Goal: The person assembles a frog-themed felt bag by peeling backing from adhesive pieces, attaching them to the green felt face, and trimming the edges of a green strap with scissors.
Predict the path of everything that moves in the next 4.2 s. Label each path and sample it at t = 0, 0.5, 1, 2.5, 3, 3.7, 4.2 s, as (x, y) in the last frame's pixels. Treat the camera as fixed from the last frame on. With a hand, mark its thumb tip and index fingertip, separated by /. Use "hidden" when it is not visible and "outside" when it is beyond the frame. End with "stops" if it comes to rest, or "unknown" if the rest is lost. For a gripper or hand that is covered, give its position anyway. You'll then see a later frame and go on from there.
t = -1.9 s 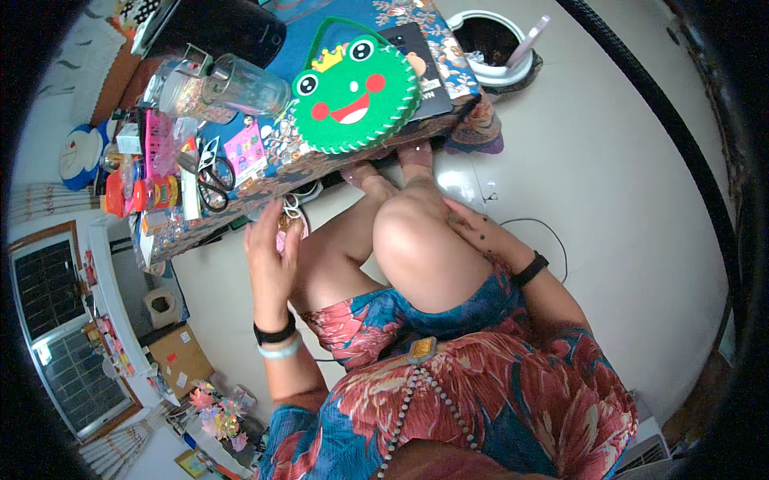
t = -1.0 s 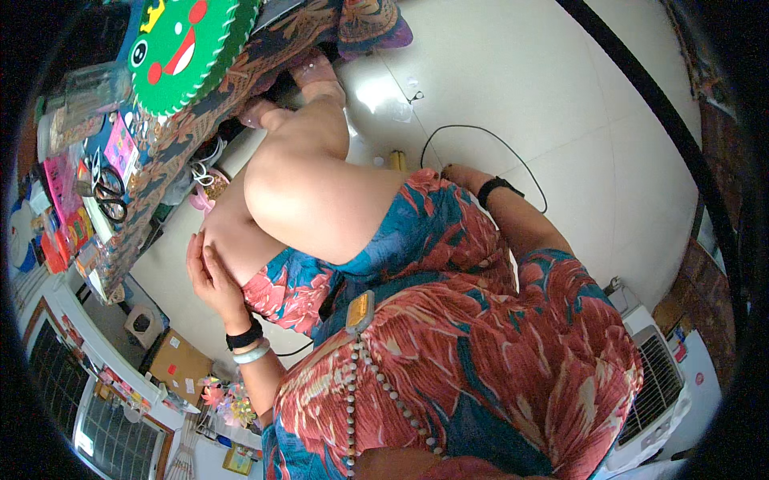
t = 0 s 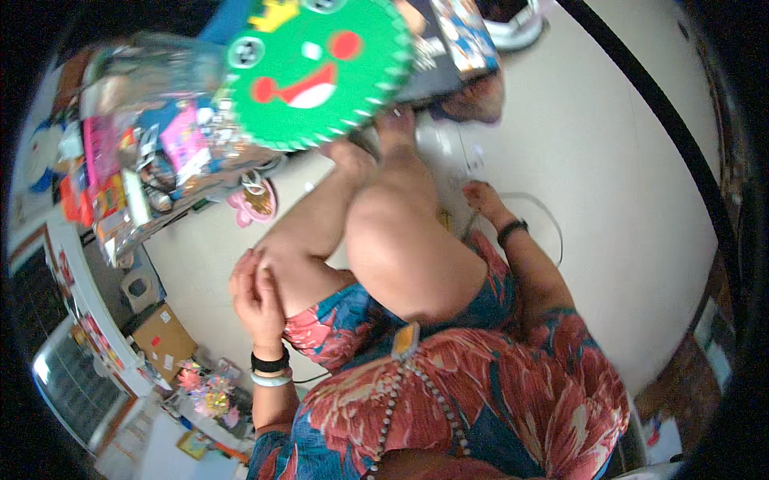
green felt frog bag: (315, 66) (304, 64) (415, 90) (221, 113) stops
left hand: (263, 271)/(259, 257) (273, 118)/(260, 93) (381, 198)/(316, 105) (217, 433)/(197, 421) (342, 278)/(345, 281) (334, 273)/(341, 268) (241, 287)/(233, 265)
right hand: (464, 193)/(463, 190) (423, 46)/(424, 34) (558, 96)/(533, 63) (416, 26)/outside (570, 108)/(565, 76) (523, 221)/(534, 201) (496, 181)/(496, 178)

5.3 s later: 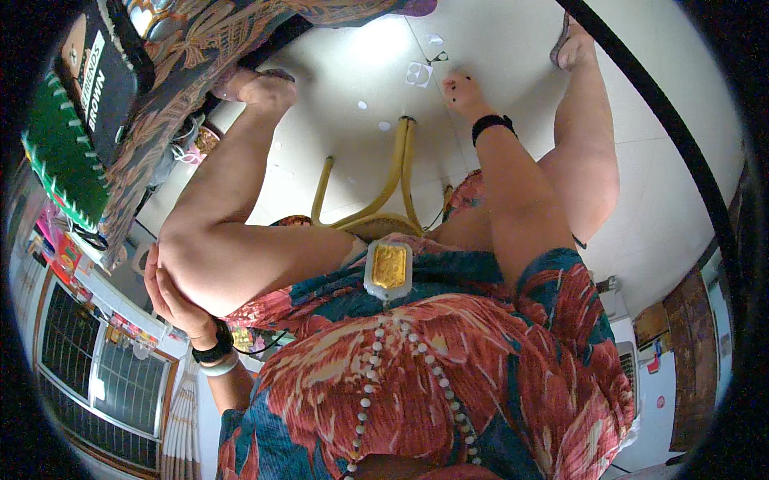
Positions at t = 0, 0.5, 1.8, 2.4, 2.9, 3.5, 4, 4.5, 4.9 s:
white felt sheet with cut-out holes: hidden hidden hidden (48, 255) (48, 255) (48, 255) (51, 229) (64, 320) (81, 333)
left hand: (156, 274)/(154, 248) (159, 267)/(156, 244) (278, 276)/(277, 270) (105, 382)/(95, 376) (73, 210)/(75, 196) (55, 227)/(54, 235) (65, 211)/(65, 209) (83, 285)/(84, 271) (74, 292)/(63, 275)
right hand: (446, 86)/(446, 83) (448, 86)/(447, 81) (386, 243)/(391, 221) (196, 434)/(196, 394) unknown

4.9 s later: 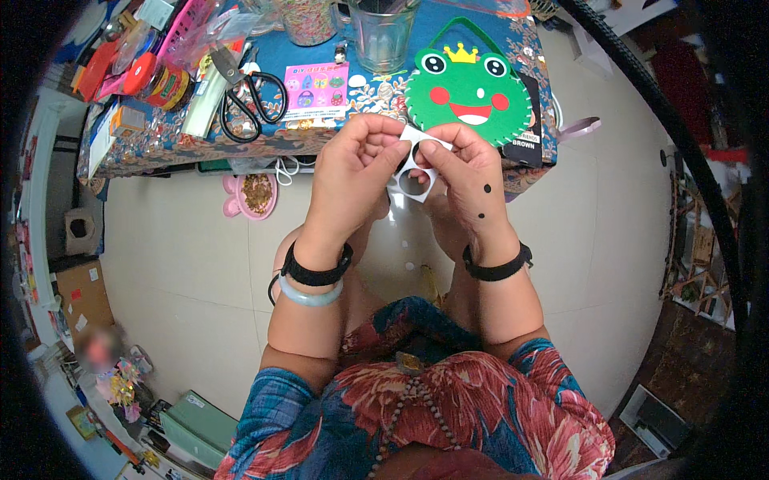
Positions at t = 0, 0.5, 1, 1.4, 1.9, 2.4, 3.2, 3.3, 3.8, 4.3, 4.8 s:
white felt sheet with cut-out holes: (418, 162) (419, 160) (419, 178) (420, 180) (425, 194) (415, 177) (387, 179) (388, 178) (412, 156) (409, 165) (420, 168)
left hand: (407, 146)/(401, 129) (408, 153)/(405, 138) (409, 166)/(410, 155) (412, 171)/(409, 157) (415, 183)/(422, 170) (409, 181)/(412, 170) (395, 177)/(392, 170) (395, 175)/(391, 168) (415, 173)/(412, 161) (409, 169)/(406, 160) (414, 174)/(415, 165)
right hand: (426, 143)/(422, 137) (431, 147)/(425, 144) (423, 153)/(417, 160) (433, 156)/(424, 163) (432, 159)/(430, 180) (426, 170)/(425, 179) (413, 173)/(414, 169) (415, 170)/(418, 165) (424, 165)/(422, 164) (422, 165)/(423, 169) (427, 166)/(427, 172)

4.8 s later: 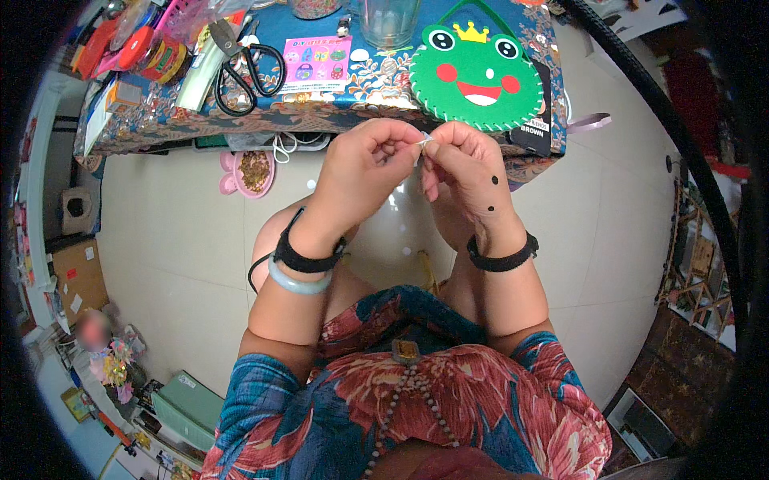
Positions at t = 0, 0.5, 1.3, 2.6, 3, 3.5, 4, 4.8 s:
white felt sheet with cut-out holes: (421, 144) (410, 150) (407, 150) (424, 140) (398, 119) (408, 146) hidden hidden
small white oval felt sticker: hidden hidden hidden hidden hidden (425, 136) (414, 131) (204, 163)
left hand: (414, 152)/(415, 142) (407, 155)/(406, 150) (397, 150)/(400, 144) (407, 156)/(405, 153) (396, 131)/(389, 130) (404, 160)/(401, 145) (400, 141)/(402, 120) (197, 170)/(200, 148)
right hand: (429, 143)/(428, 151) (420, 147)/(421, 151) (422, 159)/(420, 164) (421, 157)/(422, 156) (435, 155)/(434, 157) (440, 136)/(427, 138) (426, 136)/(417, 135) (247, 89)/(251, 65)

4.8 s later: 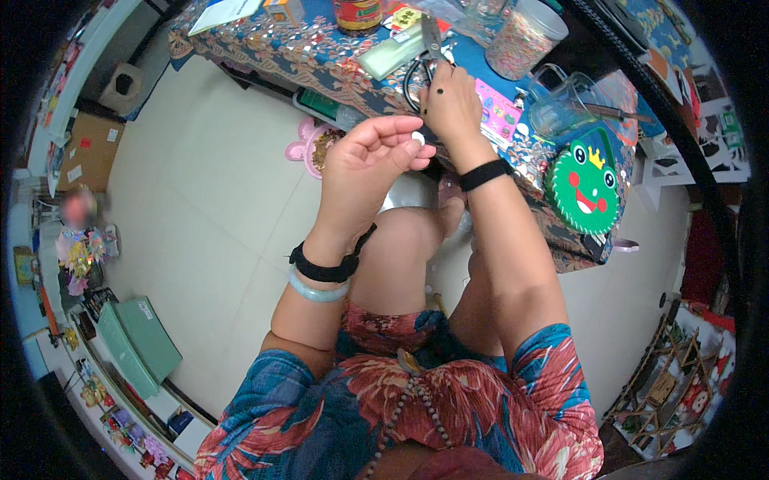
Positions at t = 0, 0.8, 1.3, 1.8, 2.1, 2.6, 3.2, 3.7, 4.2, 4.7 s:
large black-handled scissors: (430, 58) (492, 222) (498, 224) (507, 236) (523, 228) (462, 95) (461, 103) stops
small white oval felt sticker: (418, 138) hidden hidden hidden (495, 192) (494, 170) (500, 179) (519, 201) (536, 211) (535, 205)
left hand: (413, 140)/(417, 122) (454, 180)/(462, 165) (467, 184)/(472, 166) (477, 187)/(479, 170) (494, 193)/(497, 179) (493, 172)/(495, 154) (498, 177)/(497, 162) (515, 203)/(515, 189) (530, 209)/(533, 199) (529, 212)/(535, 197)
right hand: (426, 92)/(440, 75) (467, 258)/(493, 213) (474, 254)/(500, 213) (478, 256)/(505, 219) (507, 247)/(534, 217) (456, 108)/(461, 102) (511, 183)/(506, 185) (529, 205)/(521, 203) (546, 211)/(537, 210) (542, 208)/(536, 205)

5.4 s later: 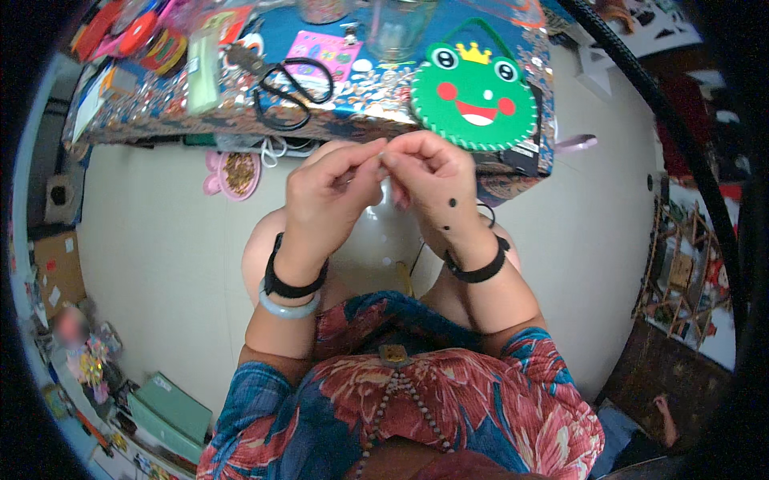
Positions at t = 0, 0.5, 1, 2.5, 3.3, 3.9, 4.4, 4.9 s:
small white oval felt sticker: (383, 157) (327, 132) (368, 137) (422, 163) (415, 140) (473, 141) (482, 93) (484, 86)
left hand: (374, 163)/(379, 143) (324, 140)/(330, 124) (358, 146)/(366, 127) (406, 164)/(399, 141) (401, 142)/(398, 137) (465, 135)/(460, 134) (431, 91)/(432, 83) (426, 102)/(408, 88)
right hand: (389, 154)/(385, 152) (383, 182)/(390, 186) (395, 180)/(392, 181) (433, 152)/(425, 165) (441, 132)/(442, 116) (486, 136)/(483, 136) (483, 89)/(483, 98) (492, 78)/(495, 87)

